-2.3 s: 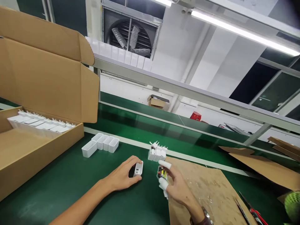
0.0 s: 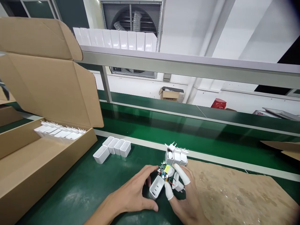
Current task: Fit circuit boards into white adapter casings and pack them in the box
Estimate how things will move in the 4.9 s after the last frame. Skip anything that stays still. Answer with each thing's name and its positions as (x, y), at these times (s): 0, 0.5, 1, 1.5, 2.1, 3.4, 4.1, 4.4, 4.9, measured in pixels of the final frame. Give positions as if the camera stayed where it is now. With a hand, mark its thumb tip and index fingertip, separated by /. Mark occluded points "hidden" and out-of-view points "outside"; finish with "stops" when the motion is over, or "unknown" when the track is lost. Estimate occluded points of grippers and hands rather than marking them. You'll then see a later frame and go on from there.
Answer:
white adapter casing: (157, 187) (151, 176) (151, 176) (151, 176) (152, 176) (153, 177) (155, 181) (157, 177) (153, 178)
circuit board with wired plug cap: (165, 171) (160, 178) (159, 178) (159, 177) (159, 177) (159, 177) (158, 181) (158, 175) (154, 173)
left hand: (156, 210)/(159, 169) (147, 179)/(156, 161) (148, 179)/(157, 165) (149, 180)/(157, 166) (150, 180)/(157, 166) (151, 182)/(158, 167) (154, 188)/(161, 170) (154, 179)/(158, 167) (151, 173)/(156, 169)
right hand: (171, 184)/(175, 167) (169, 189)/(169, 171) (167, 189)/(164, 173) (167, 189)/(164, 172) (167, 188)/(165, 171) (171, 192)/(163, 172) (163, 191)/(162, 173) (164, 187)/(167, 172) (160, 190)/(154, 179)

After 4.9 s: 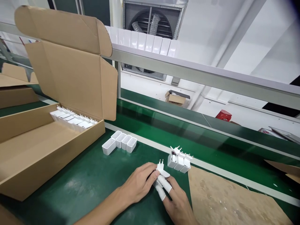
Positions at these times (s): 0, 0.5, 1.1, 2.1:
white adapter casing: (158, 176) (157, 178) (164, 180) (163, 181)
circuit board with wired plug cap: (160, 172) (158, 175) (164, 179) (163, 179)
left hand: (157, 171)/(162, 169) (163, 191)/(157, 155) (157, 174)/(162, 167) (155, 173)/(160, 166)
right hand: (164, 189)/(159, 178) (167, 187)/(160, 179) (166, 187)/(165, 174) (167, 187)/(164, 176)

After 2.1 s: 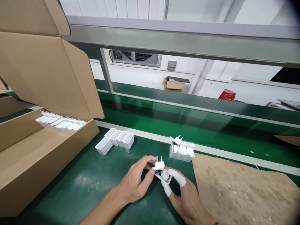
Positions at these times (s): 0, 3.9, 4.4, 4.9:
white adapter casing: (163, 176) hidden hidden outside
circuit board with wired plug cap: (163, 174) hidden hidden outside
left hand: (153, 170)/(158, 162) outside unknown

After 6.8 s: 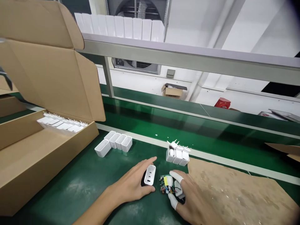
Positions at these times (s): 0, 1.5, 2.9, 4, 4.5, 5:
white adapter casing: (150, 175) (155, 179) (156, 178) (157, 179) (162, 178) (155, 177)
circuit board with wired plug cap: (166, 184) (165, 181) (166, 180) (166, 181) (163, 177) (155, 174)
left hand: (150, 190)/(155, 158) (155, 185)/(161, 159) (155, 185)/(162, 161) (158, 185)/(162, 160) (156, 185)/(161, 161) (157, 185)/(151, 151)
right hand: (175, 192)/(172, 174) (173, 193)/(170, 177) (176, 196)/(170, 181) (174, 194)/(171, 178) (174, 190)/(169, 177) (165, 183)/(161, 175)

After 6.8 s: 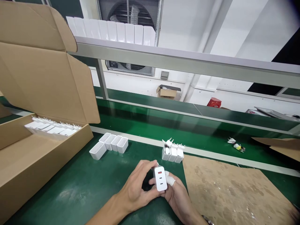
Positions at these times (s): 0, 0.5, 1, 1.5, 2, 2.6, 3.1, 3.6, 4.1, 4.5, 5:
white adapter casing: (160, 179) (153, 174) (151, 153) (160, 153) (160, 152) (158, 154) (159, 153) (159, 149) (159, 153) (158, 152) (154, 158)
circuit board with wired plug cap: (156, 173) (158, 172) (152, 152) (161, 149) (160, 149) hidden hidden hidden hidden hidden hidden
white adapter with plug cap: (166, 153) (166, 153) (166, 153) (166, 153) (166, 153) (165, 154) (166, 154) (165, 151) (165, 153) (165, 153) (160, 161)
white adapter with plug cap: (173, 154) (173, 154) (173, 154) (173, 154) (173, 154) (173, 154) (173, 154) (173, 154) (173, 154) (173, 154) (164, 164)
white adapter with plug cap: (180, 156) (180, 156) (180, 156) (180, 156) (180, 156) (180, 156) (180, 156) (180, 156) (180, 156) (180, 156) (169, 168)
circuit board with wired plug cap: (239, 148) (239, 148) (239, 148) (239, 148) (239, 148) (239, 148) (239, 148) (196, 137) (207, 152) (220, 174) (220, 174)
left hand: (161, 186)/(158, 162) (153, 179)/(154, 157) (152, 159)/(147, 140) (161, 150)/(160, 140) (160, 152)/(164, 149) (160, 153)/(161, 150) (164, 154)/(163, 152) (165, 153)/(163, 149) (170, 158)/(163, 151) (167, 160)/(164, 148) (163, 169)/(156, 158)
right hand: (164, 173)/(156, 175) (161, 177)/(158, 169) (158, 188)/(151, 182) (156, 184)/(152, 181) (165, 177)/(159, 169) (174, 157)/(164, 151) (182, 149)/(180, 139) (195, 138)/(199, 135) (209, 156)/(211, 151) (193, 164)/(197, 148) (165, 172)/(171, 154)

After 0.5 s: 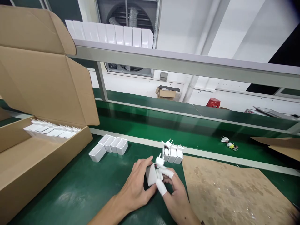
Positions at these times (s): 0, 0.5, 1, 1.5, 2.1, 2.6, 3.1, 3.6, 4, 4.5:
white adapter casing: (152, 176) (151, 154) (160, 154) (159, 154) (158, 156) (159, 154) (158, 151) (159, 154) (157, 154) (154, 159)
circuit board with wired plug cap: (158, 173) (152, 153) (161, 150) (160, 150) hidden hidden hidden hidden hidden hidden
white adapter with plug cap: (166, 154) (166, 154) (166, 154) (166, 154) (165, 155) (165, 155) (165, 152) (165, 154) (165, 154) (159, 162)
white adapter with plug cap: (172, 156) (172, 156) (172, 156) (172, 156) (172, 156) (172, 156) (172, 156) (172, 156) (172, 156) (164, 165)
white adapter with plug cap: (179, 157) (179, 157) (179, 157) (179, 157) (179, 157) (179, 157) (179, 157) (179, 157) (179, 157) (169, 169)
circuit board with wired plug cap: (232, 146) (232, 146) (232, 146) (232, 146) (232, 146) (232, 146) (195, 138) (206, 153) (220, 174) (220, 174)
left hand: (153, 181)/(154, 158) (152, 160)/(147, 141) (161, 151)/(160, 141) (160, 153)/(164, 150) (160, 154)/(161, 151) (163, 155)/(163, 153) (165, 154)/(163, 150) (169, 159)/(163, 152) (167, 161)/(164, 149) (163, 170)/(156, 159)
right hand: (160, 179)/(158, 170) (158, 189)/(151, 183) (156, 186)/(152, 183) (165, 178)/(159, 171) (173, 157)/(163, 152) (182, 150)/(179, 140) (195, 139)/(199, 136) (208, 156)/(211, 151) (193, 165)/(196, 149) (165, 173)/(170, 155)

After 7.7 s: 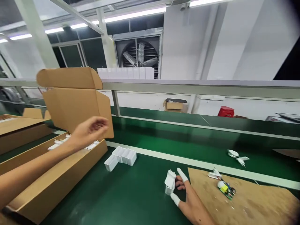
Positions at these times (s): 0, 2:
left hand: (108, 128)/(106, 123) (68, 163)/(67, 161)

